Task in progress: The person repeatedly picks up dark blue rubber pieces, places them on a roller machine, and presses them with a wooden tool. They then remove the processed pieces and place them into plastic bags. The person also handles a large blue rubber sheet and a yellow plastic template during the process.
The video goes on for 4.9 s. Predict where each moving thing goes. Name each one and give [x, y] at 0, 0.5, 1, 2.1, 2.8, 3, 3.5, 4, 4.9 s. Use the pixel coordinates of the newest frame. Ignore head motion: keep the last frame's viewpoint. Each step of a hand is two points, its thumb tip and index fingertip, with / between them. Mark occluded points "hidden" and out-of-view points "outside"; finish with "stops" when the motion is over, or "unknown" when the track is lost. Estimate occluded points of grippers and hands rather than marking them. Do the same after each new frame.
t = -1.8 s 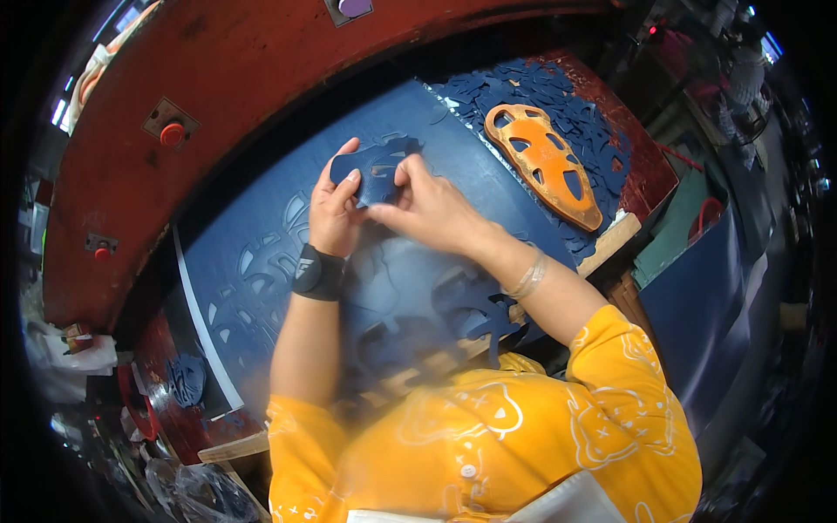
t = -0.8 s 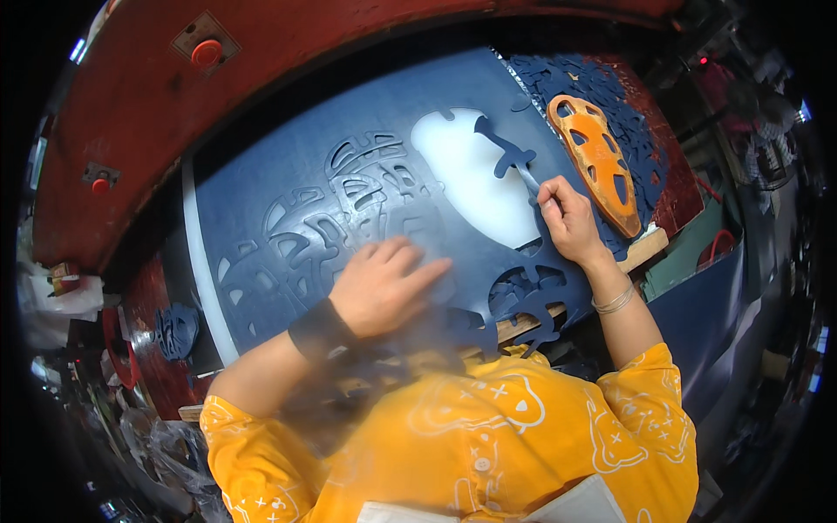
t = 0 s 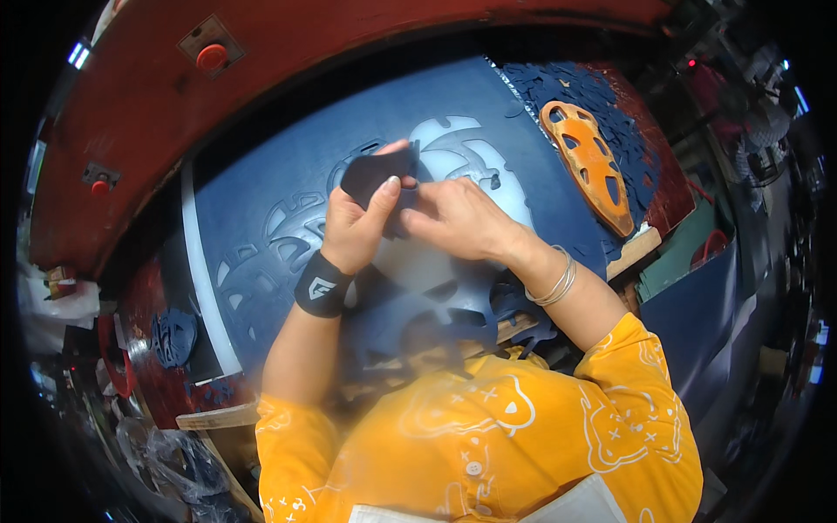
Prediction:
large blue rubber sheet: [379, 229] [384, 228] [372, 237] [338, 265] [283, 290] [283, 290] [283, 290] [283, 290] [429, 244]
blue cut-out rubber pieces: [386, 186] [231, 104] hidden hidden hidden hidden hidden hidden hidden
blue cut-out rubber pieces: [301, 242] [301, 242] [313, 249] [161, 274] hidden hidden hidden hidden hidden
blue cut-out rubber pieces: [250, 294] [250, 294] [250, 294] [250, 294] [226, 297] [204, 289] [173, 267] [123, 331] hidden
left hand: [395, 179]/[400, 146] [174, 107]/[188, 75] [349, 338]/[375, 290] [227, 291]/[220, 238] [218, 302]/[224, 278] [178, 296]/[185, 266] [117, 264]/[130, 247] [116, 306]/[108, 295] [269, 309]/[247, 272]
right hand: [405, 220]/[424, 223] [468, 212]/[459, 214] [468, 214]/[455, 208] [371, 291]/[385, 281] [252, 327]/[245, 305] [306, 360]/[287, 347] [289, 350]/[287, 345] [339, 332]/[325, 319] [589, 229]/[610, 175]

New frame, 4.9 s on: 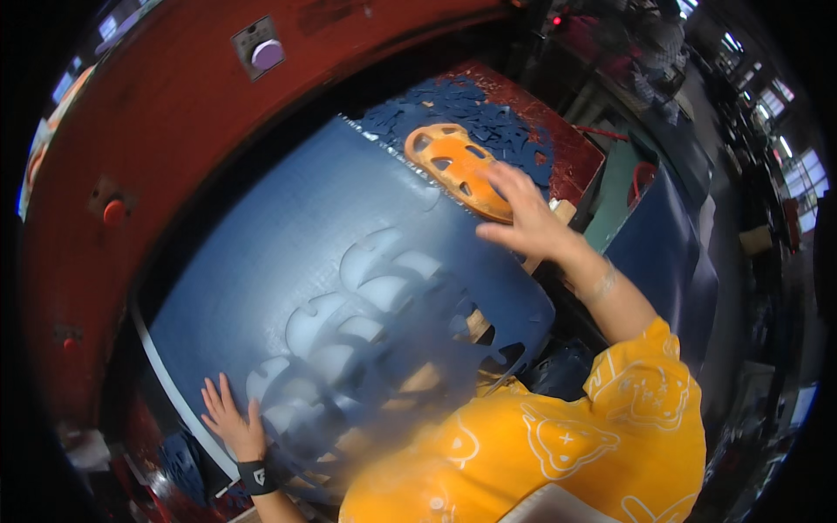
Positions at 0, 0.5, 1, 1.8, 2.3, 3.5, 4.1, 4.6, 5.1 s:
orange cutting die: [463, 170] [481, 172] [488, 306] [227, 310] [220, 324] [158, 338] stops
large blue rubber sheet: [347, 301] [350, 290] [344, 294] [264, 349] [259, 361] [259, 361] [242, 309] [334, 258] [334, 258]
sliding press table with wooden front edge: [360, 307] [360, 307] [360, 307] [360, 307] [360, 307] [360, 307] [281, 296] [285, 290] [285, 290]
left hand: [250, 401]/[221, 375] [238, 390]/[210, 368] [237, 372]/[208, 353] [256, 413]/[226, 396] [248, 441]/[233, 427] [256, 470]/[249, 470] [239, 386]/[228, 386] [221, 351]/[208, 357] [225, 360]/[213, 371]
right hand: [485, 228]/[483, 171] [490, 173]/[472, 141] [532, 339]/[477, 268] [273, 368]/[237, 300] [255, 363]/[217, 322] [308, 325]/[293, 282] [270, 65]/[312, 22] [305, 300]/[291, 277] [308, 319]/[294, 287]

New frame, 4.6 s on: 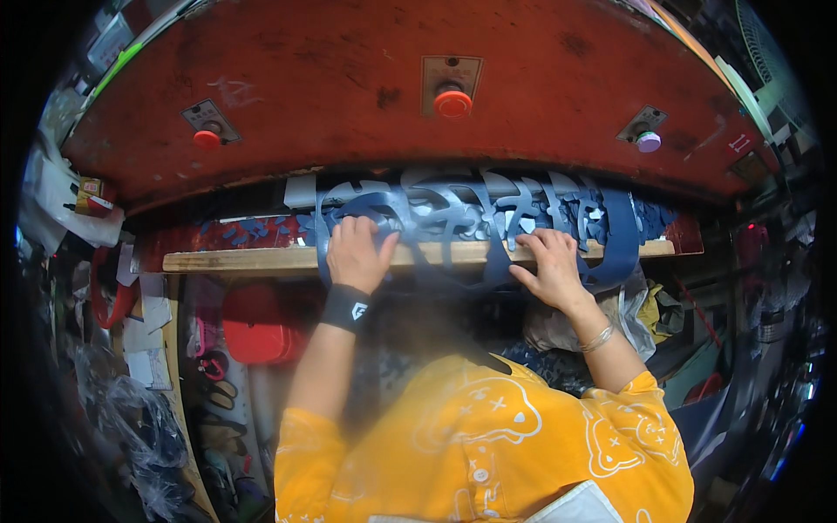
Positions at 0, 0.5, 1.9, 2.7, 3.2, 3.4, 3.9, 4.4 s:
orange cutting die: [367, 181] [367, 181] [416, 112] [420, 151] stops
large blue rubber sheet: [471, 222] [471, 222] [471, 222] [446, 170] [459, 206] [459, 206] [461, 219] [446, 155]
sliding press table with wooden front edge: [425, 216] [425, 216] [425, 216] [425, 193] [433, 203] [433, 203] [430, 214] [430, 187]
left hand: [391, 238]/[372, 232] [389, 249]/[368, 249] [380, 173]/[344, 143] [402, 239]/[392, 230] [395, 238]/[389, 232] [399, 249]/[390, 244] [396, 255]/[387, 253] [363, 160]/[359, 150]
right hand: [517, 268]/[523, 241] [508, 284]/[519, 250] [415, 138]/[409, 106] [561, 65]/[600, 50] [592, 135]/[630, 116] [514, 265]/[516, 244] [499, 279]/[509, 254] [447, 157]/[449, 117]

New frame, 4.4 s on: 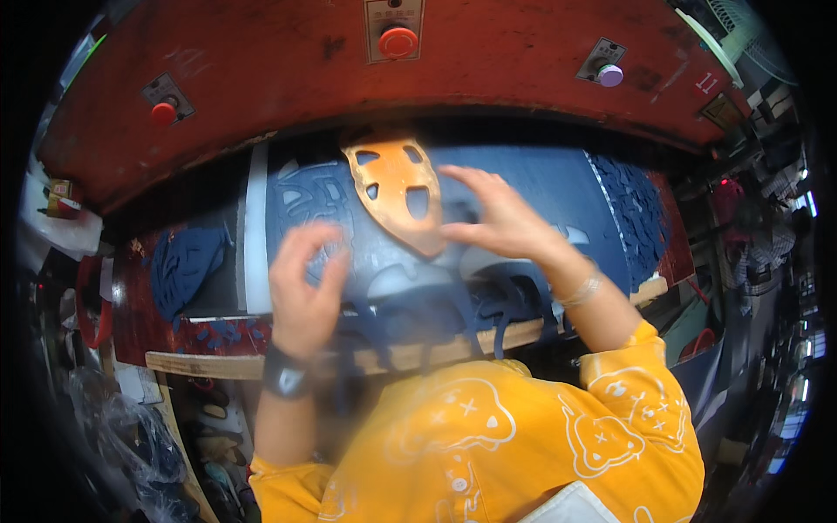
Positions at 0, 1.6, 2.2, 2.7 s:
large blue rubber sheet: [442, 242] [442, 242] [449, 295] [457, 308]
sliding press table with wooden front edge: [412, 248] [412, 248] [439, 279] [452, 301]
left hand: [348, 255]/[341, 234] [406, 318]/[403, 318] [421, 319]/[400, 326] [410, 325]/[395, 325]
right hand: [444, 237]/[444, 178] [532, 201]/[547, 170] [652, 171]/[698, 162] [524, 335]/[533, 314]

